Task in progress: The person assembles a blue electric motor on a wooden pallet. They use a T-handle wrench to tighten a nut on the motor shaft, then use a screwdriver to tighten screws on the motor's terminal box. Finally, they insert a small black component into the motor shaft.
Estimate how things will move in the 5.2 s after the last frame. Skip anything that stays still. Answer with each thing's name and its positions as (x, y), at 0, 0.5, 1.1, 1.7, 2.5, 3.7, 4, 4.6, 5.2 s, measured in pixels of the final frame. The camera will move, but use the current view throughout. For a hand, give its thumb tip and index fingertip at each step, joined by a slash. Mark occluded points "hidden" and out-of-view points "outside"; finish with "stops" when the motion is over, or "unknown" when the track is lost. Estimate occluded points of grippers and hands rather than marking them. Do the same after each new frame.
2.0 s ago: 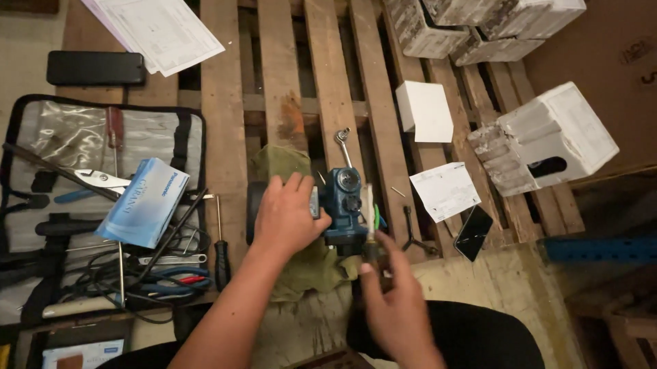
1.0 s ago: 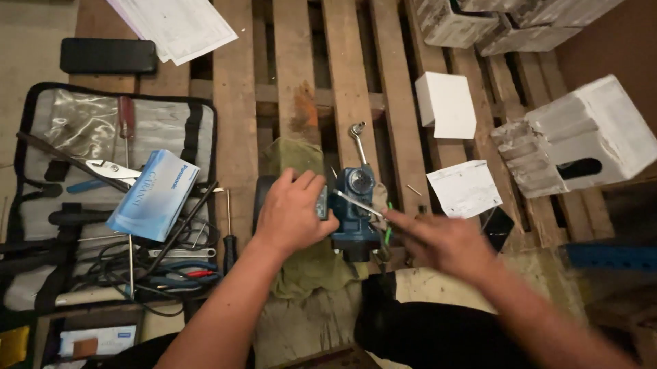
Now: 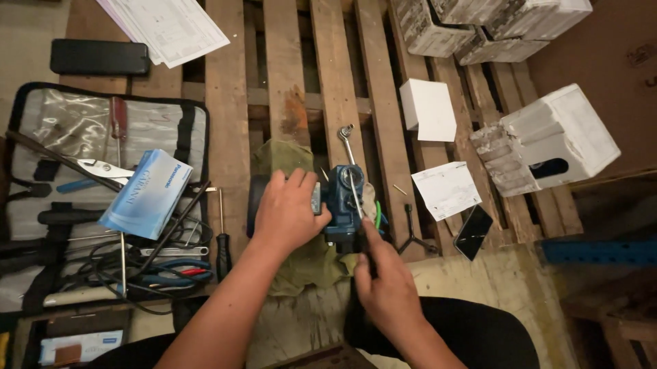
dark-handled screwdriver: (362, 220) (365, 215) (406, 186) (365, 222) (401, 176) (406, 173) (392, 208) (371, 214) (374, 190)
right hand: (361, 259)/(365, 220) (366, 254)/(364, 215) (414, 216)/(409, 184) (361, 263)/(371, 222) (405, 212)/(401, 172) (410, 181)/(402, 164) (396, 244)/(402, 203) (375, 245)/(373, 212) (386, 194)/(380, 176)

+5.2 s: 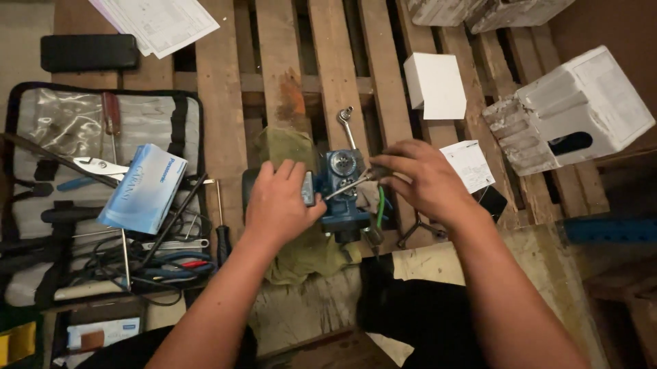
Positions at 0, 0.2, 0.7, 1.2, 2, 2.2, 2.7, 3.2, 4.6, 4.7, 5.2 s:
dark-handled screwdriver: (368, 177) (395, 148) (365, 206) (362, 207) (402, 150) (378, 173) (359, 205) (394, 168) (405, 156) (412, 156) (354, 278)
small black plug cap: (348, 189) (349, 188) (349, 188) (349, 188) (349, 188) (349, 188) (349, 188) (349, 188) (369, 180) (376, 186) (204, 181)
left hand: (316, 197)/(303, 177) (318, 196)/(305, 172) (319, 193)/(306, 173) (318, 192)/(305, 172) (313, 198)/(304, 176) (316, 197)/(304, 175) (320, 190)/(305, 169) (316, 197)/(306, 174) (383, 205)/(382, 158) (399, 200)/(401, 171) (221, 187)/(209, 170)
right hand: (380, 180)/(373, 162) (392, 182)/(400, 157) (361, 234)/(373, 219) (358, 232)/(367, 228) (410, 167)/(406, 143) (382, 200)/(387, 183) (361, 247)/(357, 208) (403, 194)/(402, 169) (383, 184)/(375, 183) (386, 183)/(391, 199) (379, 293)/(369, 284)

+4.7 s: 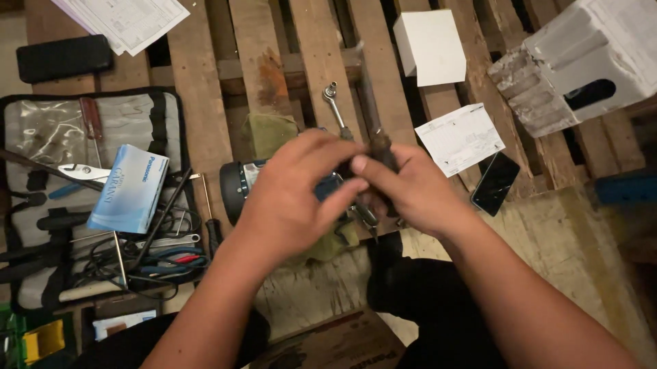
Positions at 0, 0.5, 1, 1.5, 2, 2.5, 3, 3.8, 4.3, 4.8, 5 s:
dark-handled screwdriver: (377, 130) (337, 265) (309, 232) (318, 238) stops
small black plug cap: (347, 167) (155, 179) (232, 203) (268, 196) (288, 204) (296, 181) (301, 182) (306, 177) (309, 181) stops
blue electric pump motor: (308, 184) (308, 184) (308, 184) (303, 176) (295, 179) stops
left hand: (361, 181)/(362, 150) (165, 185)/(150, 168) (234, 215)/(234, 190) (270, 215)/(273, 193) (298, 219)/(300, 203) (302, 192)/(298, 170) (303, 193)/(302, 171) (303, 191)/(300, 164) (304, 195)/(304, 162) (309, 202)/(307, 166) (303, 194)/(305, 162)
right hand: (355, 163)/(364, 180) (366, 279)/(357, 270) (323, 238)/(322, 228) (330, 247)/(320, 224) (375, 212)/(376, 182) (324, 177)/(329, 160) (322, 176)/(330, 165) (321, 170)/(310, 168) (313, 173)/(304, 167) (322, 173)/(314, 164) (320, 170)/(315, 159)

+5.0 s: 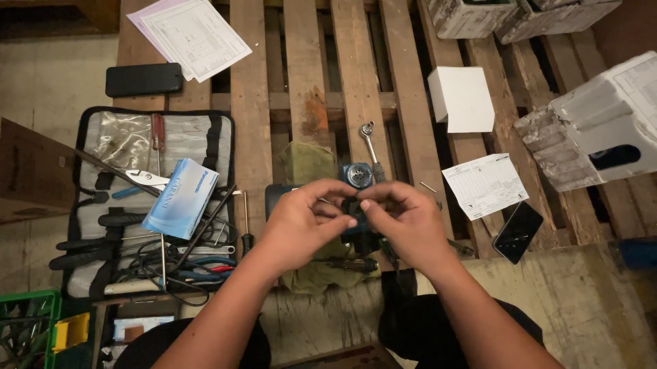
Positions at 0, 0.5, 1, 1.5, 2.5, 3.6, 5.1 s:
right hand: (364, 201)/(360, 191) (364, 203)/(367, 190) (362, 205)/(355, 193) (363, 208)/(357, 194) (363, 215)/(360, 205) (369, 210)/(369, 199) (370, 205)/(369, 194)

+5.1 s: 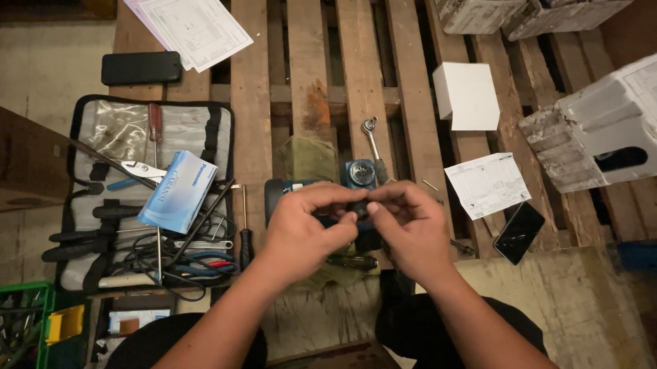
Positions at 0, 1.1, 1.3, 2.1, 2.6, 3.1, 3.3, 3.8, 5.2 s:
small black plug cap: (360, 208) (361, 205) (363, 200) (361, 204) (364, 208) (363, 207) (366, 203) (369, 196) (370, 196)
left hand: (356, 217)/(364, 197) (349, 203)/(357, 195) (350, 205)/(359, 193) (357, 215)/(362, 190) (355, 211)/(366, 194) (350, 208)/(367, 194) (351, 201)/(367, 186) (358, 206)/(360, 188) (340, 218)/(343, 187)

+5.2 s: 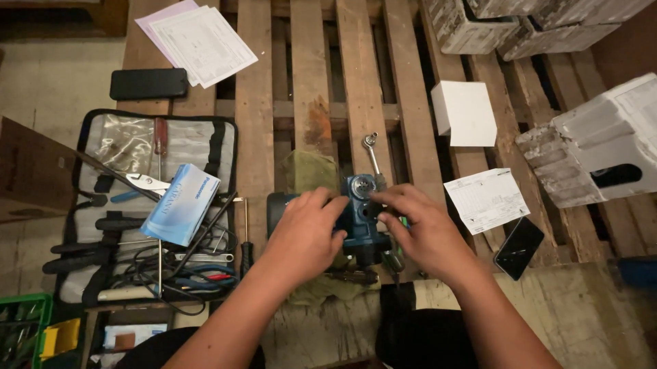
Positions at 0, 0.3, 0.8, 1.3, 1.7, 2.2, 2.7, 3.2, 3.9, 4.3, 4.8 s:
left hand: (342, 232)/(345, 201) (337, 233)/(342, 198) (316, 223)/(334, 195) (316, 214)/(337, 195) stops
right hand: (381, 214)/(370, 195) (376, 218)/(367, 200) (374, 218)/(363, 205) (370, 218)/(365, 198) (361, 218)/(372, 202) (370, 224)/(366, 204) (360, 219)/(384, 215) (363, 215)/(382, 214) (378, 226)/(360, 204) (372, 223)/(372, 203) (357, 212)/(383, 215)

